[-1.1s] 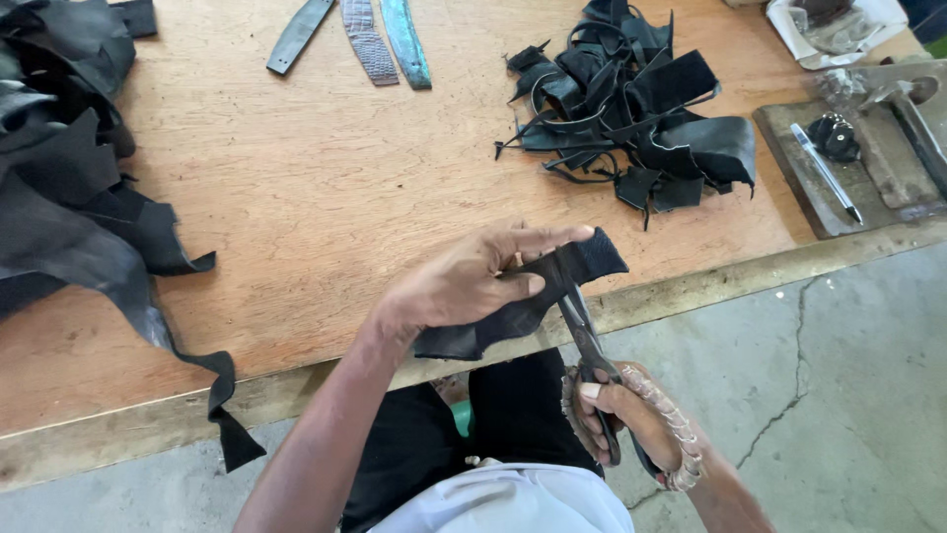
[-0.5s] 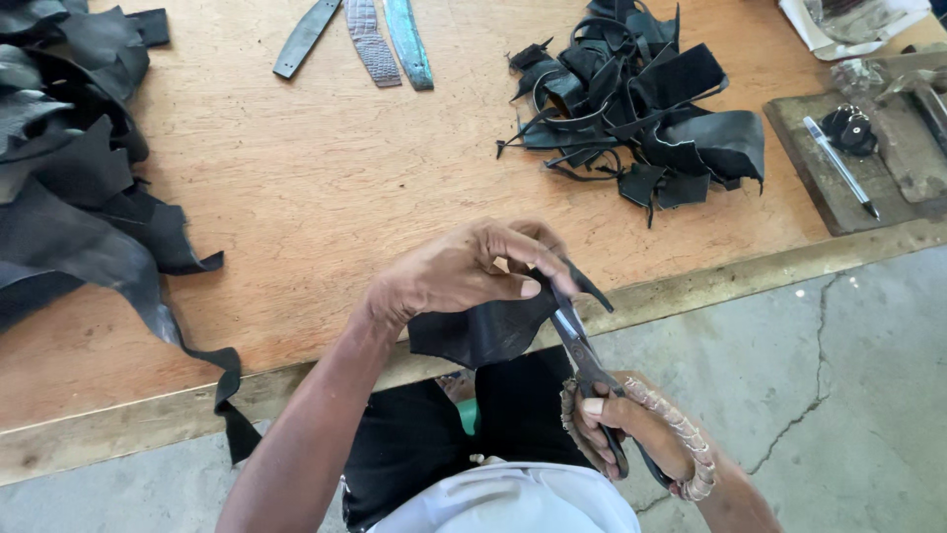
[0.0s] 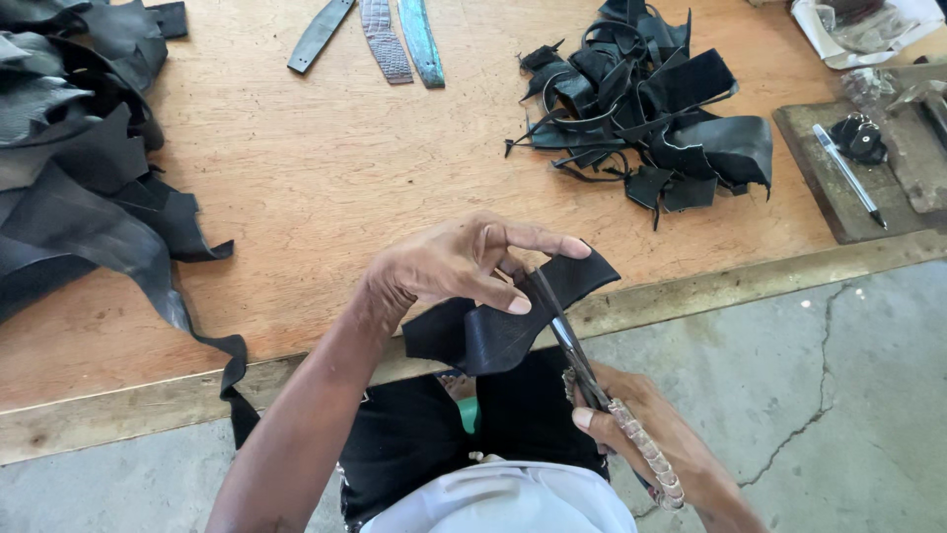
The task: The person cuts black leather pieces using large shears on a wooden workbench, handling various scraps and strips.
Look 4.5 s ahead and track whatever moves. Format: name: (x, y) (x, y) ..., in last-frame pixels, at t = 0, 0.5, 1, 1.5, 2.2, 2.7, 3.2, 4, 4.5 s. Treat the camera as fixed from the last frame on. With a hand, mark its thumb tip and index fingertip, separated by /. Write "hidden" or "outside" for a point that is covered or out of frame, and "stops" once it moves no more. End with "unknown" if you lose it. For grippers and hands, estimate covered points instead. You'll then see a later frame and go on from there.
large metal shears with wrapped handles: (587, 379) (589, 381) (583, 382) (580, 377) (613, 316) (701, 266) (719, 224) (684, 247) (631, 313)
wide curved black leather piece: (500, 326) (503, 327) (505, 335) (504, 339) (511, 298) (557, 222) (540, 234) (540, 265) (542, 278)
left hand: (523, 314)/(580, 249) (530, 312)/(587, 246) (532, 321)/(593, 254) (537, 325)/(597, 257) (565, 249)/(610, 174) (553, 152)/(548, 89) (431, 224)/(426, 164) (557, 274)/(551, 252) (562, 286)/(564, 267)
right hand: (574, 408)/(594, 417) (574, 405)/(588, 408) (568, 401)/(569, 413) (566, 410)/(573, 405) (580, 353)/(587, 368) (601, 298)/(628, 272) (623, 259)/(648, 240) (574, 304)/(609, 275) (593, 357)/(605, 359)

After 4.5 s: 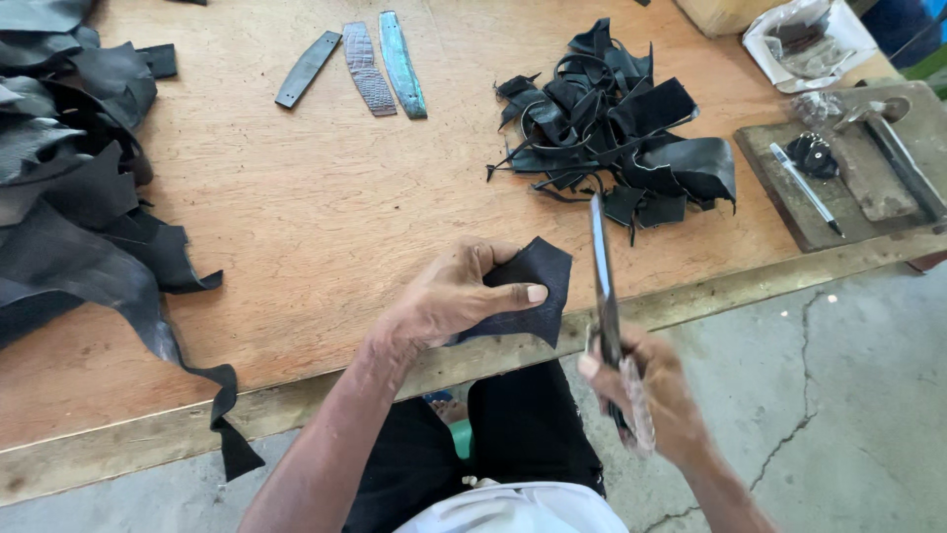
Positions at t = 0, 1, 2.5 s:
large metal shears with wrapped handles: (610, 323) (596, 364) (613, 342)
wide curved black leather piece: (524, 293) (526, 291) (544, 270)
left hand: (543, 299)/(544, 283) (547, 290)/(550, 271) (544, 319)/(543, 305)
right hand: (577, 367)/(589, 369) (574, 388)/(597, 388) (588, 364)/(589, 384)

